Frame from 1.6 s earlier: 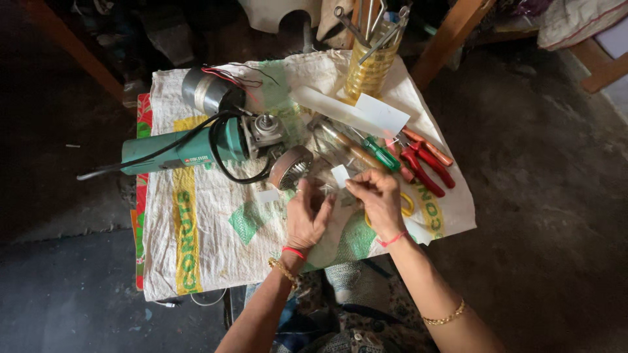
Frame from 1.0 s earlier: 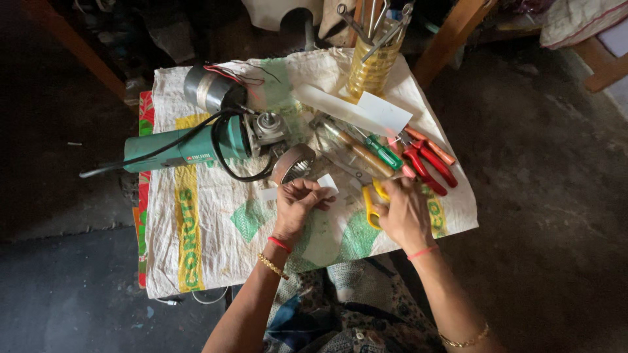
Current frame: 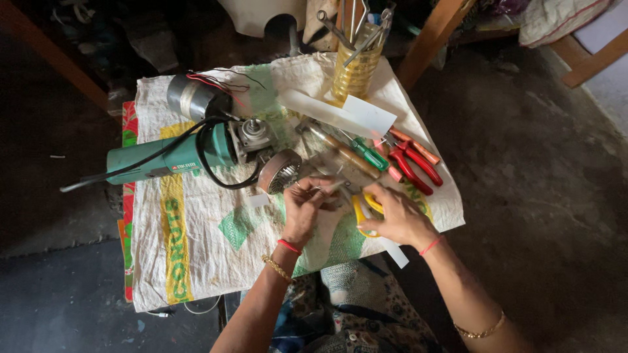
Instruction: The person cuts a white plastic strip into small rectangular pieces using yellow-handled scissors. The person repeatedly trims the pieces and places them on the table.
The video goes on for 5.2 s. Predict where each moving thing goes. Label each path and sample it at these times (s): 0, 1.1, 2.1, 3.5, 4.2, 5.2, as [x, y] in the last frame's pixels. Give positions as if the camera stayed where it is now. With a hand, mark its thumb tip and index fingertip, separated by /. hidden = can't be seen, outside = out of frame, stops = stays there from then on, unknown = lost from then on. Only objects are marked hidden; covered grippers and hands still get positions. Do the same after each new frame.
yellow-handled scissors: [351, 193] [357, 190] [358, 213] [352, 212] stops
long white plastic strip: [394, 252] hidden [411, 197] stops
right hand: [360, 226]/[367, 190] [367, 219]/[364, 193] [348, 263]/[367, 220] [343, 260]/[359, 223] [362, 243]/[356, 225] [354, 246]/[358, 223]

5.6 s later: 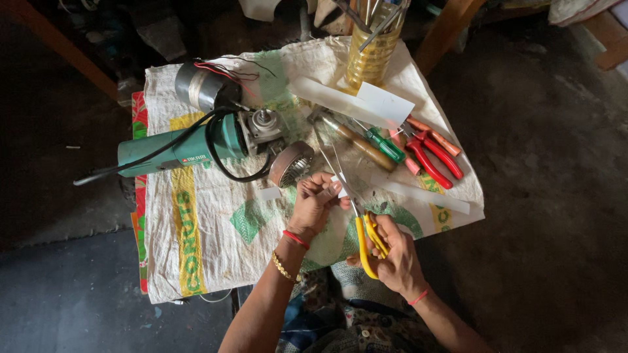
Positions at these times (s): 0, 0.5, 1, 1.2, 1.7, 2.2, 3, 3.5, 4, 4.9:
yellow-handled scissors: [357, 211] [357, 210] [357, 209] [356, 205] [402, 134] [396, 138] [393, 138] [394, 136] [399, 139] [361, 212]
small white plastic piece: [339, 185] [336, 187] [339, 190] [341, 192] [334, 204] [338, 200] stops
small white plastic piece: [269, 193] [269, 193] [269, 193] [269, 193] [269, 193] [269, 193] [267, 198] [279, 196] [340, 176] [336, 175]
left hand: [337, 184]/[339, 184] [337, 185]/[338, 186] [341, 190]/[342, 190] [342, 192]/[344, 191] [328, 191]/[334, 178] [326, 205]/[327, 193] [263, 206]/[263, 201] [278, 212]/[278, 192] [336, 184]/[336, 178] [332, 182]/[331, 179]
right hand: [352, 252]/[364, 225] [348, 256]/[363, 225] [359, 242]/[365, 227] [355, 245]/[366, 225] [387, 167]/[419, 132] [386, 180]/[411, 140] [384, 177]/[409, 139] [383, 175]/[410, 137] [382, 180]/[415, 143] [348, 261]/[369, 227]

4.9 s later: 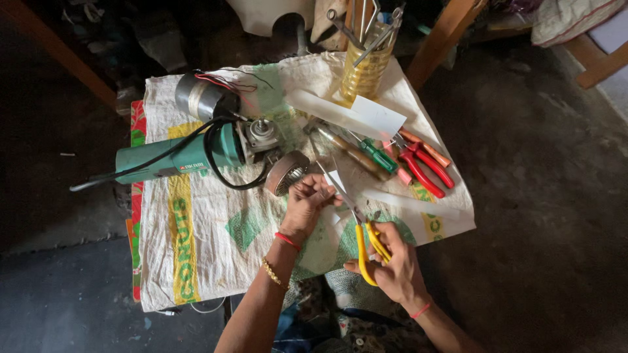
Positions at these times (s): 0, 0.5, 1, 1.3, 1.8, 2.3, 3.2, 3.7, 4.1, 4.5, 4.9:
small white plastic piece: [335, 181] [332, 181] [334, 182] [331, 181] [330, 182] [332, 184] [333, 189] [336, 190] [339, 194] stops
right hand: [346, 266]/[366, 232] [341, 263]/[367, 227] [344, 262]/[362, 230] [364, 248]/[360, 228] [373, 264]/[361, 232] [363, 251]/[361, 233] [351, 251]/[364, 236] [351, 253]/[365, 234] [342, 261]/[365, 231] [345, 260]/[364, 234] [345, 254]/[363, 233]

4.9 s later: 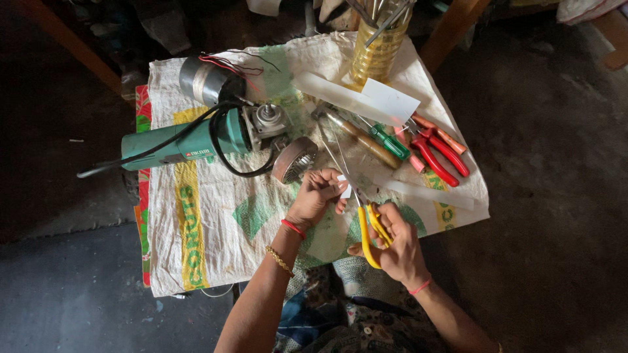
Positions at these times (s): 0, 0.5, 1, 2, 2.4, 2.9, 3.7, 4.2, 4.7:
yellow-handled scissors: [362, 200] [380, 187] [381, 199] [379, 206] [374, 207] [373, 206] [373, 209] [401, 170] [382, 135]
small white plastic piece: [344, 186] [347, 186] [345, 178] [348, 179] [350, 183] [350, 183] [352, 190] [356, 183] [314, 204]
left hand: [344, 184]/[344, 184] [348, 189]/[346, 188] [338, 177]/[344, 179] [346, 182]/[345, 188] [349, 185]/[347, 190] [349, 186]/[349, 191] [350, 190]/[352, 194] [353, 185]/[357, 188] [310, 214]/[313, 208]
right hand: [351, 246]/[370, 225] [390, 224]/[387, 202] [391, 230]/[389, 212] [375, 257]/[388, 214] [390, 239]/[385, 219] [384, 241]/[384, 220] [389, 231]/[387, 221] [394, 202]/[411, 179] [391, 181]/[401, 138]

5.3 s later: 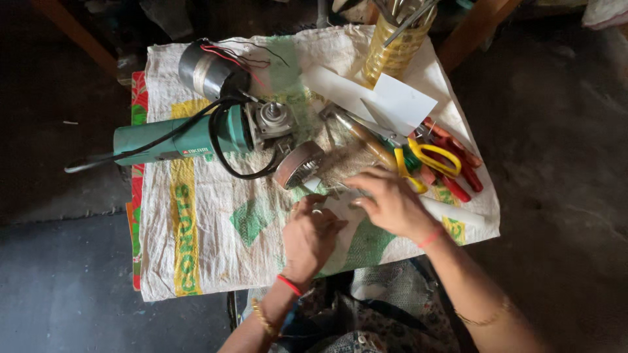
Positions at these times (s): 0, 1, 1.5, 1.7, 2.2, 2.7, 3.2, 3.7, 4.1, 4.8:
small white plastic piece: hidden [355, 211] [343, 212] [268, 215] [264, 216] [257, 218] [249, 220] stops
small white plastic piece: hidden hidden hidden hidden hidden hidden hidden hidden [326, 210] [344, 192]
left hand: [342, 223]/[335, 220] [343, 231]/[332, 225] [280, 219]/[272, 215] [273, 220]/[262, 196] [284, 214]/[255, 175] [264, 202]/[247, 189] [264, 224]/[252, 204] [250, 216]/[254, 212] [324, 211]/[325, 213] [340, 196]/[338, 192]
right hand: [358, 197]/[353, 180] [352, 213]/[352, 203] [347, 203]/[347, 196] [297, 216]/[299, 202] [316, 184]/[324, 183] [359, 158]/[371, 146] [362, 156]/[369, 150] [358, 162]/[366, 156] [354, 173]/[358, 171] [350, 197]/[346, 193]

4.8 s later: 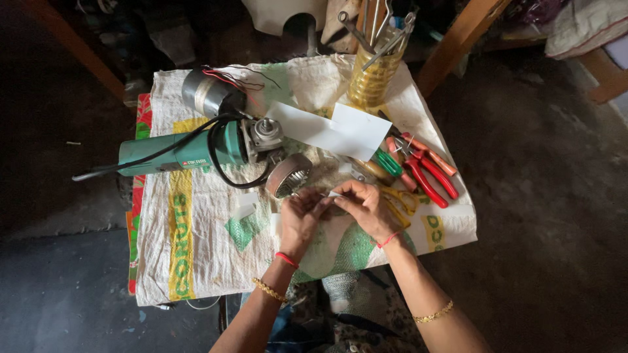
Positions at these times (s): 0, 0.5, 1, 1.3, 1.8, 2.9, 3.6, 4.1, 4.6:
right hand: [338, 201]/[335, 197] [337, 201]/[336, 200] [337, 205]/[337, 203] [339, 205]/[338, 203] [338, 205]/[336, 204] [338, 203]/[341, 205] [341, 198]/[339, 200] [337, 207]/[339, 209] [340, 206]/[345, 208]

